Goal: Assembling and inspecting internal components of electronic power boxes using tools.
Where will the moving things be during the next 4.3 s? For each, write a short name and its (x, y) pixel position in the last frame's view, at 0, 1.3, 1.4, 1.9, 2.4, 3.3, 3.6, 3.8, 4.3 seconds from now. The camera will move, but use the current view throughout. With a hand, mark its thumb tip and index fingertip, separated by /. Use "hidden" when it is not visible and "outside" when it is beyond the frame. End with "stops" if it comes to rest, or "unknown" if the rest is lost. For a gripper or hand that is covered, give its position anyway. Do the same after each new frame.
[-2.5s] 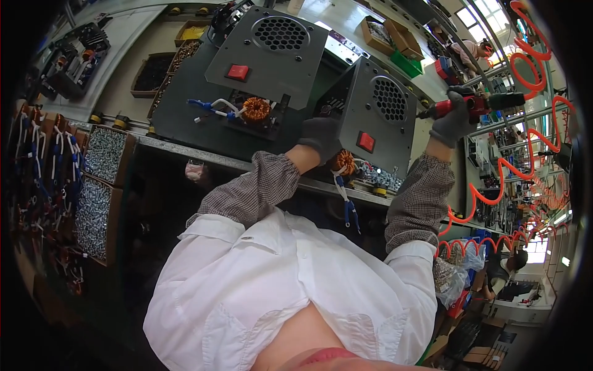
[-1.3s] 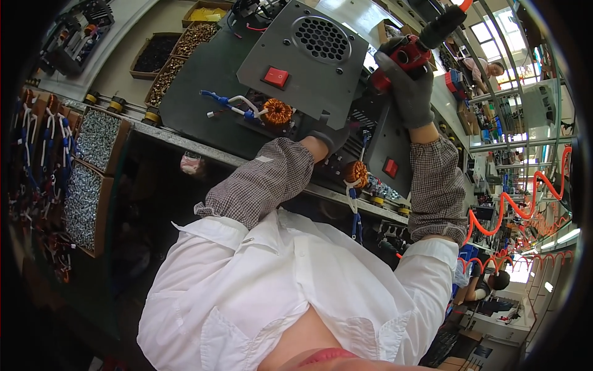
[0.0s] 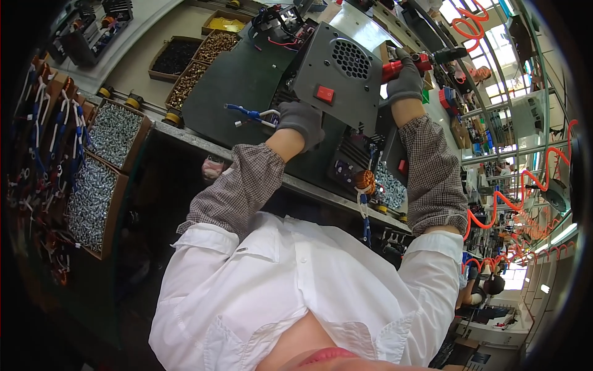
dark gray power box chassis: (329, 83) (306, 66) (306, 71) (303, 76) (306, 69) (360, 83) (356, 84) (357, 90) (367, 92)
dark gray power box chassis: (369, 165) (369, 165) (369, 165) (369, 165) (369, 165) (369, 165) (379, 164) (386, 164) (404, 162)
red pneumatic driver: (412, 65) (408, 52) (410, 39) outside outside outside (424, 3) (409, 1) (409, 2)
left hand: (315, 131)/(308, 121) (282, 92)/(273, 92) (283, 93)/(274, 92) (285, 99)/(285, 94) (289, 96)/(285, 97) (302, 109)/(296, 112) (306, 111)/(299, 115) (307, 113)/(304, 116) (321, 123)/(309, 119)
right hand: (398, 51)/(407, 54) (387, 41)/(394, 41) (393, 27)/(402, 26) outside (285, 6)/outside outside outside outside (413, 186)/(425, 155)

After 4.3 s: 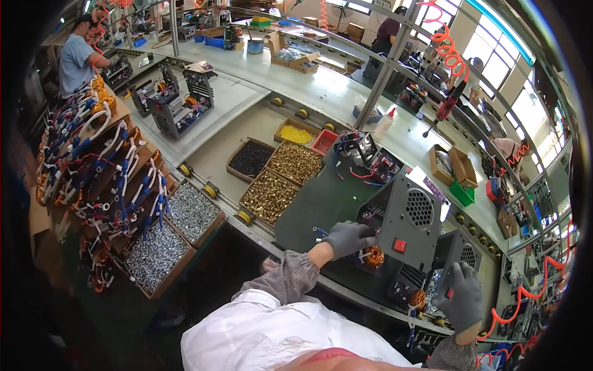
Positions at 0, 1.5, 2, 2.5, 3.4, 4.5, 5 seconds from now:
dark gray power box chassis: (400, 227) (366, 251) (356, 238) (355, 234) (365, 236) (385, 246) (381, 250)
dark gray power box chassis: (437, 274) (454, 284) (465, 280) stops
left hand: (370, 239)/(361, 234) (329, 266)/(338, 255) (333, 210)/(341, 198) (358, 188)/(361, 186) (347, 178)/(351, 178) (348, 253)/(351, 247) (338, 213)/(343, 209)
right hand: (443, 294)/(457, 265) (414, 274)/(432, 270) (374, 211)/(366, 206) (340, 214)/(359, 191) (360, 251)/(371, 217) (358, 227)/(360, 219) (379, 278)/(384, 273)

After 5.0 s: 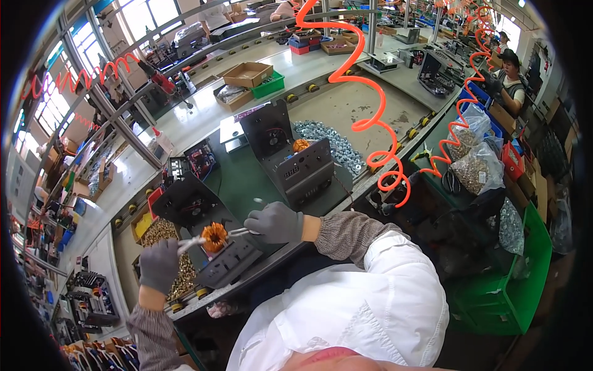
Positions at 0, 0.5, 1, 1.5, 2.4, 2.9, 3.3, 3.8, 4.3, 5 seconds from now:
dark gray power box chassis: (208, 237) (226, 224) (237, 212) (246, 204) (247, 207) (228, 207) (178, 239) stops
dark gray power box chassis: (289, 156) (289, 156) (289, 156) (289, 156) (289, 156) (289, 156) (289, 156) (305, 149) (281, 182) (263, 194)
left hand: (175, 250)/(172, 245) (198, 210)/(202, 200) (224, 247)/(220, 242) (196, 229)/(205, 219) (200, 233)/(201, 225) (178, 235)/(183, 229) (183, 274)/(178, 262) (303, 171)/(300, 166) (227, 193)/(255, 192) (225, 184)/(232, 175)
right hand: (254, 237)/(251, 231) (224, 209)/(215, 183) (233, 219)/(239, 202) (242, 219)/(241, 194) (240, 230)/(237, 215) (240, 265)/(232, 218) (186, 217)/(179, 190) (353, 141)/(345, 137) (289, 194)/(298, 171) (274, 207)/(266, 178)

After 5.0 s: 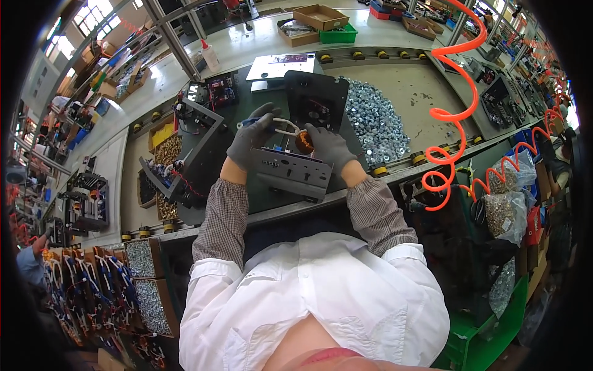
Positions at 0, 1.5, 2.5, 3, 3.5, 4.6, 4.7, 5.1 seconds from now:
dark gray power box chassis: (301, 139) (309, 136) (321, 107) stops
silver pneumatic screwdriver: hidden hidden hidden (382, 226) (353, 198) (296, 226) stops
left hand: (265, 115)/(275, 109) (224, 205)/(222, 191) (169, 243)/(163, 240) (155, 316)/(149, 315) (144, 314)/(141, 308) (233, 194)/(243, 193) stops
right hand: (306, 157)/(308, 124) (302, 185)/(330, 165) (408, 202)/(410, 194) (392, 237)/(382, 227) (364, 198)/(343, 191) (303, 235)/(285, 224) (299, 237)/(282, 227) (295, 241)/(279, 224)

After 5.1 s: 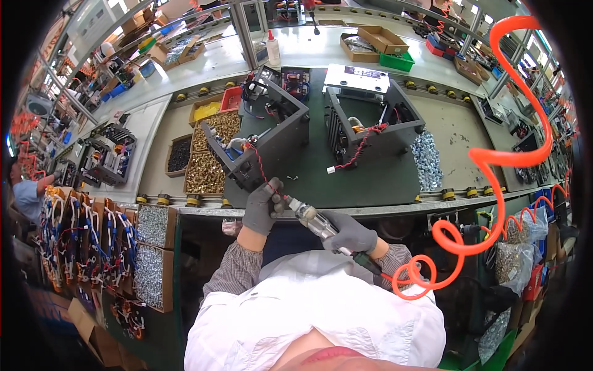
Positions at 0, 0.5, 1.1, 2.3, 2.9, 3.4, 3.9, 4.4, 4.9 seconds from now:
silver pneumatic screwdriver: (326, 232) (328, 214) (311, 217) (303, 216) (340, 222) (341, 224) (327, 229) stops
small silver screw: hidden (289, 165) (270, 172) hidden hidden hidden hidden hidden hidden
left hand: (272, 182)/(280, 187) (241, 145)/(225, 123) (259, 128)/(245, 137) (249, 119)/(242, 129) (288, 181)/(285, 176) (288, 177)/(285, 175) (275, 173)/(287, 176) (270, 176)/(283, 177) (268, 177)/(278, 177)
right hand: (327, 245)/(313, 224) (327, 225)/(318, 204) (308, 227)/(301, 206) (293, 222)/(290, 207) (338, 230)/(328, 212) (340, 235)/(330, 216) (330, 245)/(315, 224) (330, 251)/(313, 224) (328, 253)/(312, 224)

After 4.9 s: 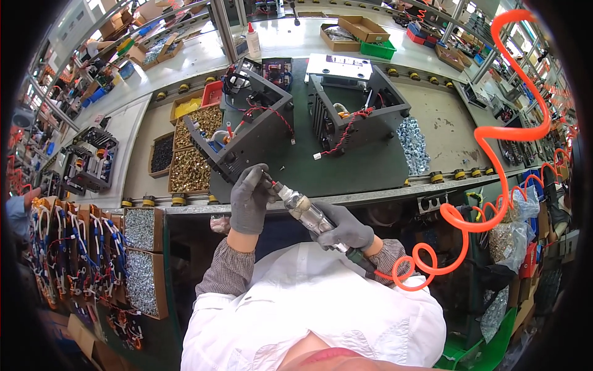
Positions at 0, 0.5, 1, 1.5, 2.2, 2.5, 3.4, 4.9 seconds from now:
silver pneumatic screwdriver: (317, 222) (316, 223) (316, 208) (293, 204) (302, 203) (321, 208) (354, 224) (376, 201)
small silver screw: hidden hidden (267, 154) (246, 154) hidden hidden hidden hidden
left hand: (254, 168)/(265, 167) (253, 170)/(264, 168) (215, 127)/(210, 117) (228, 124)/(223, 128) (205, 140)/(204, 131) (249, 175)/(261, 176) (304, 169)/(309, 177) (366, 97)/(340, 104)
right hand: (322, 242)/(302, 214) (320, 241)/(301, 214) (320, 224)/(304, 200) (291, 213)/(280, 193) (301, 206)/(288, 196) (317, 203)/(308, 201) (356, 234)/(339, 213) (376, 204)/(365, 189)

